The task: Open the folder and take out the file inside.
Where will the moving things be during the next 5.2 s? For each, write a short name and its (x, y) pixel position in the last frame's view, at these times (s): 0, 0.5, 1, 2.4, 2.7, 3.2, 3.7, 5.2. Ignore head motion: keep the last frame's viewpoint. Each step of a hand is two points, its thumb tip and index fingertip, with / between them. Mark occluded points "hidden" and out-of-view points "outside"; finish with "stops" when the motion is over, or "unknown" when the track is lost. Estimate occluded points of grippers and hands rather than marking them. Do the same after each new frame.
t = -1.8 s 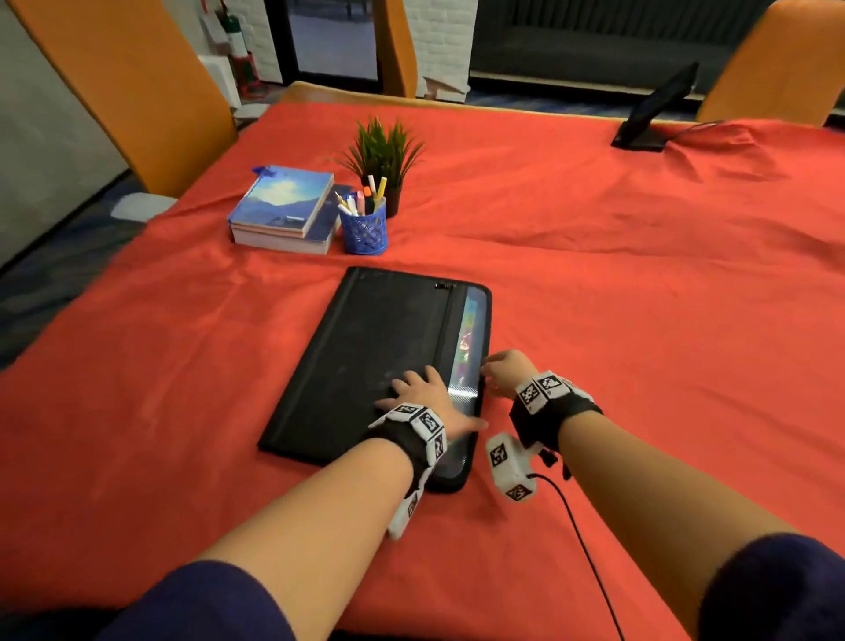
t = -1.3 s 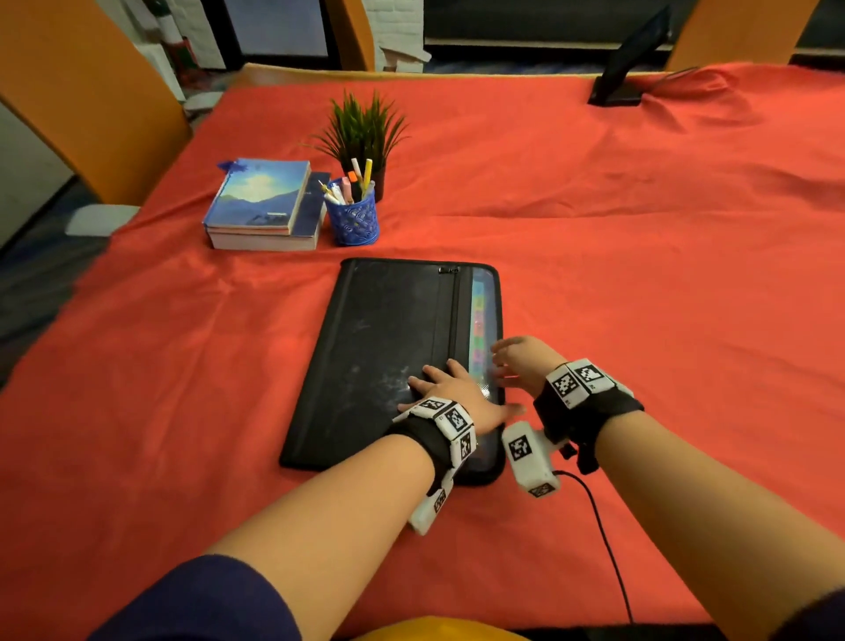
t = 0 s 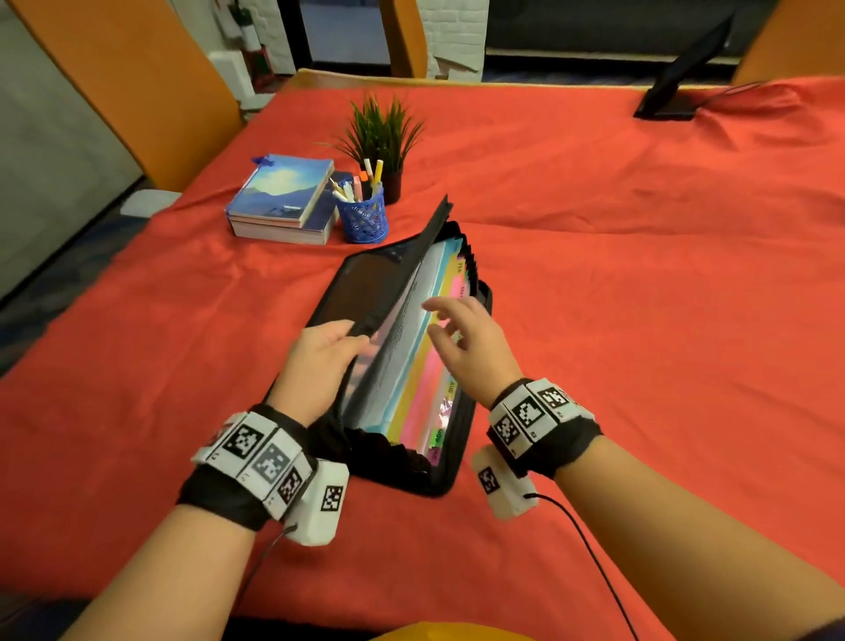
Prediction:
black accordion folder: (393, 357) (376, 349) (361, 349) (376, 343) (359, 356) (384, 344) (373, 341) (374, 346)
stack of printed papers: (403, 337) (403, 336) (488, 339) (546, 380) (468, 337) (560, 407) stops
left hand: (367, 338)/(384, 342) (371, 334)/(370, 357) (333, 327)/(323, 352) (315, 317)/(330, 324) (323, 316)/(318, 338) (325, 316)/(318, 328) (304, 308)/(320, 311) (314, 313)/(331, 321)
right hand: (433, 323)/(426, 303) (395, 340)/(421, 334) (559, 374)/(553, 362) (392, 356)/(401, 359) (550, 367)/(552, 366) (616, 404)/(638, 402) (399, 345)/(415, 340) (426, 355)/(426, 341)

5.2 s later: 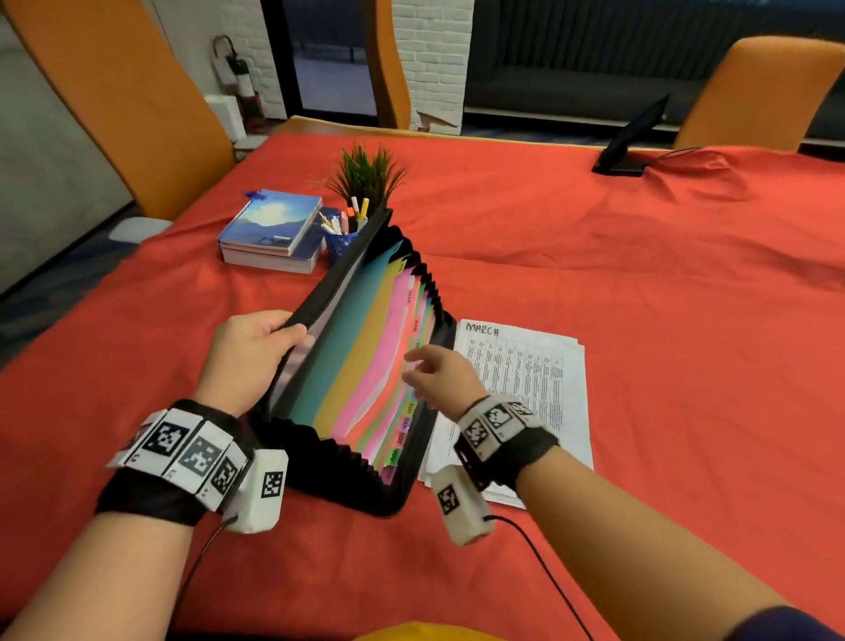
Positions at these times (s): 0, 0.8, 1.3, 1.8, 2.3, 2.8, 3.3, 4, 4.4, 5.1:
black accordion folder: (357, 363) (338, 364) (350, 359) (341, 353) (324, 351) (325, 359) (312, 361) (330, 362) (317, 357) (308, 353)
stack of printed papers: (522, 394) (522, 394) (511, 412) (524, 398) stops
left hand: (304, 328)/(320, 334) (300, 322)/(314, 318) (286, 314)/(300, 310) (273, 306)/(291, 303) (257, 304)/(272, 300) (268, 310)/(283, 313) (263, 301)/(276, 302) (266, 303)/(283, 298) (248, 308)/(267, 309) (232, 301)/(248, 298)
right hand: (405, 370)/(406, 358) (534, 402)/(533, 399) (588, 444)/(590, 444) (407, 369)/(403, 353) (381, 347)/(397, 323) (362, 359)/(393, 372) (525, 372)/(519, 367) (440, 368)/(439, 359) (375, 370)/(387, 373) (385, 336)/(386, 313)

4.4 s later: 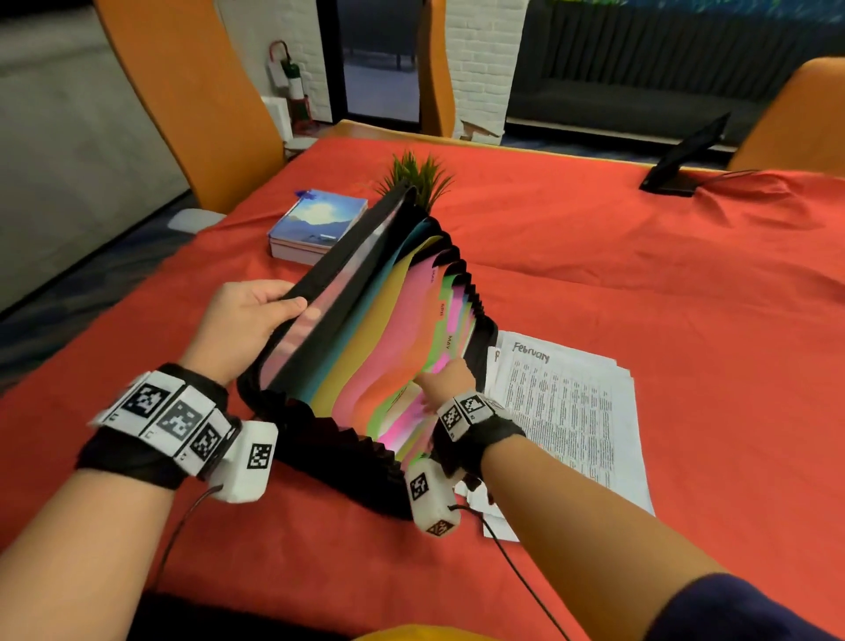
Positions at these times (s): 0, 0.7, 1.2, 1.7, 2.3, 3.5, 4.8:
black accordion folder: (366, 354) (357, 350) (362, 351) (367, 345) (370, 348) (347, 344) (322, 322)
left hand: (305, 301)/(323, 304) (291, 294)/(307, 292) (294, 297)/(309, 292) (312, 289)/(321, 280) (304, 288)/(316, 281) (278, 296)/(293, 287) (217, 258)/(228, 251)
right hand: (414, 372)/(425, 376) (427, 339)/(429, 317) (405, 377)/(407, 376) (614, 441)/(615, 432) (437, 364)/(438, 354) (396, 381)/(416, 380) (503, 329)/(501, 317)

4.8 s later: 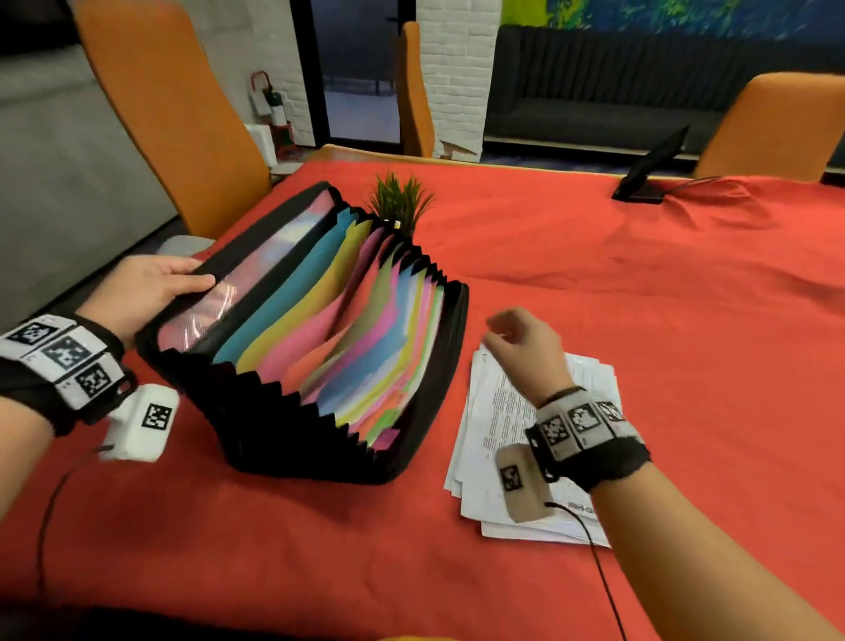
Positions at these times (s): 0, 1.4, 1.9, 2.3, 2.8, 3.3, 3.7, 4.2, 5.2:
black accordion folder: (317, 337) (310, 335) (328, 324) (316, 320) (306, 319) (314, 320) (314, 320) (310, 323) (320, 321)
stack of printed papers: (515, 430) (515, 430) (548, 440) (529, 452) stops
left hand: (215, 281)/(226, 274) (233, 283)/(271, 268) (248, 266)/(286, 248) (205, 278)/(246, 262) (222, 271)/(235, 267) (220, 278)/(237, 265) (223, 276)/(240, 262) (212, 282)/(230, 270) (228, 284)/(244, 271)
right hand: (489, 334)/(487, 323) (513, 329)/(501, 335) (627, 448)/(626, 449) (494, 311)/(491, 301) (389, 302)/(394, 315) (360, 338)/(396, 352) (362, 294)/(367, 280) (401, 314)/(407, 310) (402, 354)/(407, 356)

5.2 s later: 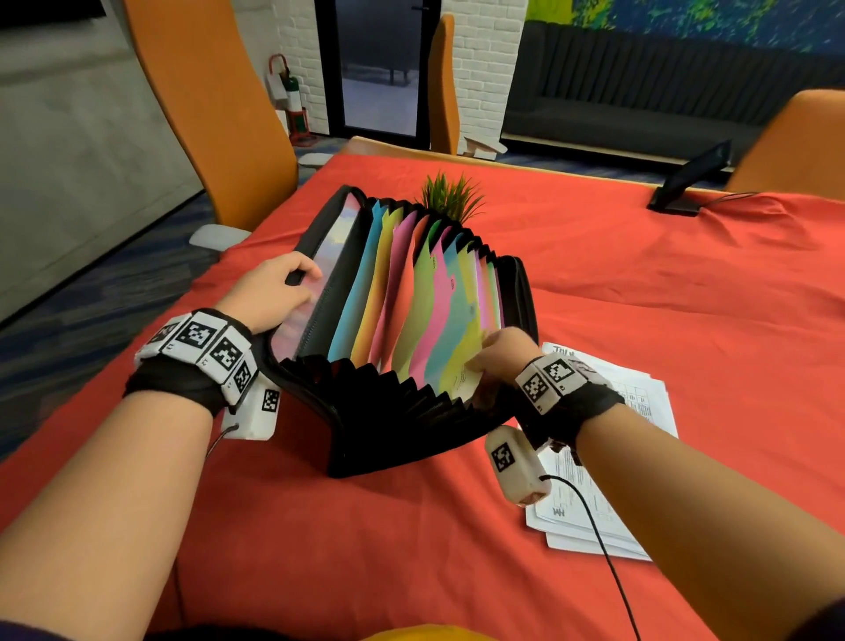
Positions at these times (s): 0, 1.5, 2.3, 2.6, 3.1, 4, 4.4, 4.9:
black accordion folder: (393, 330) (416, 330) (411, 330) (415, 329) (405, 330) (427, 334) (411, 332) (406, 332)
left hand: (305, 290)/(319, 276) (331, 284)/(348, 271) (331, 278)/(345, 268) (332, 280)/(346, 270) (338, 277)/(357, 267) (359, 285)/(373, 274) (330, 286)/(345, 273) (321, 281)/(336, 269)
right hand: (473, 367)/(482, 371) (516, 358)/(519, 349) (473, 335)/(496, 322) (467, 368)/(497, 373) (645, 348)/(638, 346) (551, 335)/(541, 322) (484, 354)/(494, 359) (454, 346)/(488, 363)

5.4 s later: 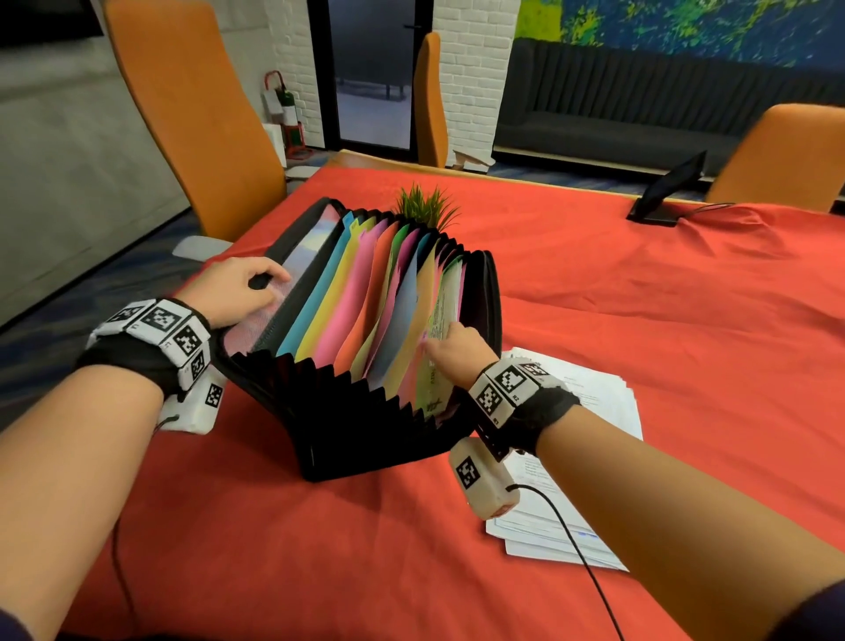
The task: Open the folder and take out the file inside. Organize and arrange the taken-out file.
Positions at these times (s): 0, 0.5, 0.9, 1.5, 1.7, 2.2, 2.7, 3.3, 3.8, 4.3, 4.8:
black accordion folder: (363, 338) (359, 337) (358, 339) (338, 338) (335, 334) (325, 330) (286, 346) (312, 396) stops
stack of printed papers: (561, 469) (561, 469) (561, 469) (561, 469) (561, 469) (572, 449) (567, 454) (564, 453) (545, 467) (533, 463) (515, 477)
left hand: (275, 291)/(292, 279) (268, 293)/(284, 280) (259, 292)/(276, 279) (254, 290)/(270, 278) (258, 290)/(274, 278) (259, 297)/(271, 285) (267, 274)/(280, 258) (457, 414)/(455, 415) (486, 464)/(481, 468) (476, 450)/(469, 448) (462, 429)/(456, 428)
right hand: (424, 337)/(439, 352) (447, 359)/(451, 332) (419, 347)/(451, 358) (541, 316)/(529, 308) (640, 350)/(635, 341) (636, 498)/(658, 494) (594, 494)/(645, 485) (586, 477)/(645, 474) (603, 483)/(610, 471) (593, 480)/(597, 471) (562, 444)/(571, 437)

